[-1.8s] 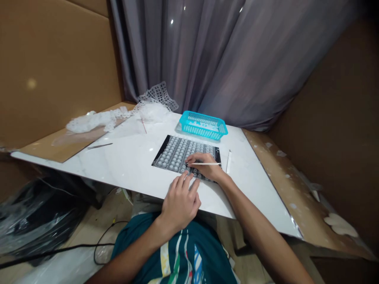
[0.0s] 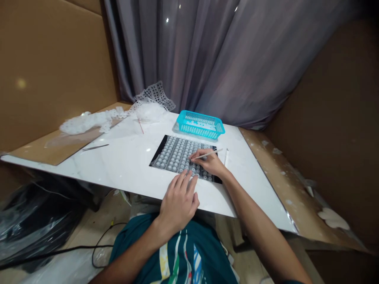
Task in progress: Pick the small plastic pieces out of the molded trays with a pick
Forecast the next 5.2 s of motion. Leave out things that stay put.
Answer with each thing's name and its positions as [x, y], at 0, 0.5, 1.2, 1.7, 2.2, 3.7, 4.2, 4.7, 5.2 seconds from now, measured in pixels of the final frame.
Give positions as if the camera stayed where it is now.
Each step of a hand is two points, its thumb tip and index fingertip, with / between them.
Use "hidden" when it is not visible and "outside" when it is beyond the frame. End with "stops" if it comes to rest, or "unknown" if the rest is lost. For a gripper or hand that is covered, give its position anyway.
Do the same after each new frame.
white pen-shaped pick: [207, 155] [205, 155] [202, 155] [203, 158] [200, 157] [208, 151] [203, 162] [209, 147] [201, 151]

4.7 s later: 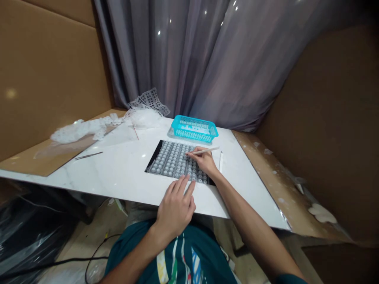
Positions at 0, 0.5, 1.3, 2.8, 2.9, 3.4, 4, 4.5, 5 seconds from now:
white pen-shaped pick: [203, 151] [196, 155] [190, 160] [194, 160] [190, 167] [194, 149] [201, 152] [201, 155] [200, 158]
right hand: [188, 154]/[192, 157] [182, 159]/[185, 162] [183, 159]/[183, 162] [182, 162]/[183, 164] [184, 165]/[183, 166] [184, 153]/[187, 155] [188, 158]/[190, 159] stops

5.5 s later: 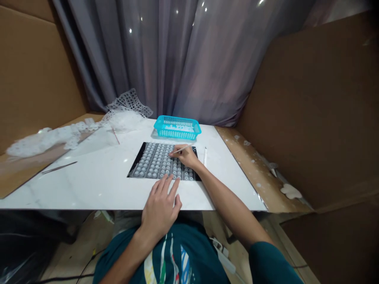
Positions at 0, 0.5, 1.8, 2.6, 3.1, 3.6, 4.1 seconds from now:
white pen-shaped pick: [182, 149] [179, 146] [175, 162] [175, 149] [183, 145] [182, 148] [177, 154]
right hand: [169, 155]/[172, 157] [169, 151]/[173, 154] [168, 160]/[166, 161] [164, 150]/[170, 154] [173, 148]/[175, 150] [171, 152]/[174, 154] [172, 154]/[172, 157]

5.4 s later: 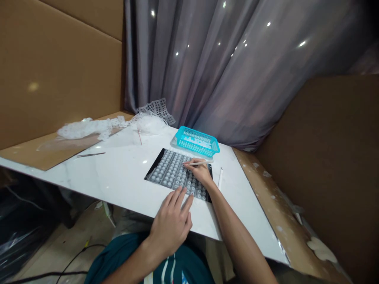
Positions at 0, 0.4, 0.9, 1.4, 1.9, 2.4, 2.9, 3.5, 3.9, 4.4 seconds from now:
white pen-shaped pick: [198, 163] [198, 164] [189, 161] [198, 156] [197, 156] [198, 157] [188, 165] [200, 154] [196, 161] [197, 165]
right hand: [186, 164]/[188, 167] [185, 165]/[188, 168] [184, 163]/[185, 166] [185, 159]/[187, 162] [185, 157]/[188, 160] [187, 159]/[188, 161] [187, 164]/[183, 165] [188, 157]/[189, 160] [187, 162]/[188, 164] [186, 163]/[186, 166]

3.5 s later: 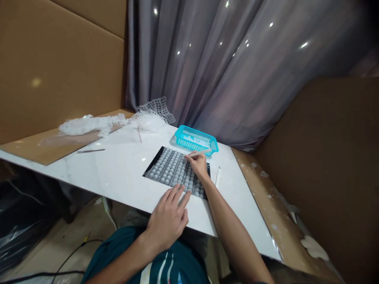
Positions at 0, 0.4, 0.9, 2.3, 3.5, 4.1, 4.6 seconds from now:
white pen-shaped pick: [198, 153] [194, 160] [195, 164] [200, 158] [195, 163] [201, 158] [194, 161]

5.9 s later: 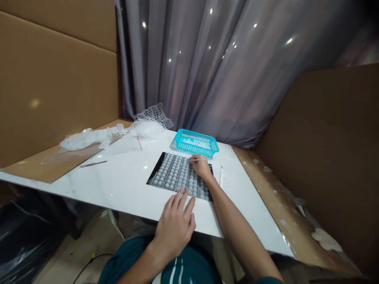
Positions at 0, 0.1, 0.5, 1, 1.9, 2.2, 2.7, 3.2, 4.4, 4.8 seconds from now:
white pen-shaped pick: [197, 159] [199, 158] [204, 154] [203, 155] [205, 152] [204, 155] [199, 154] [193, 153] [199, 154] [200, 154]

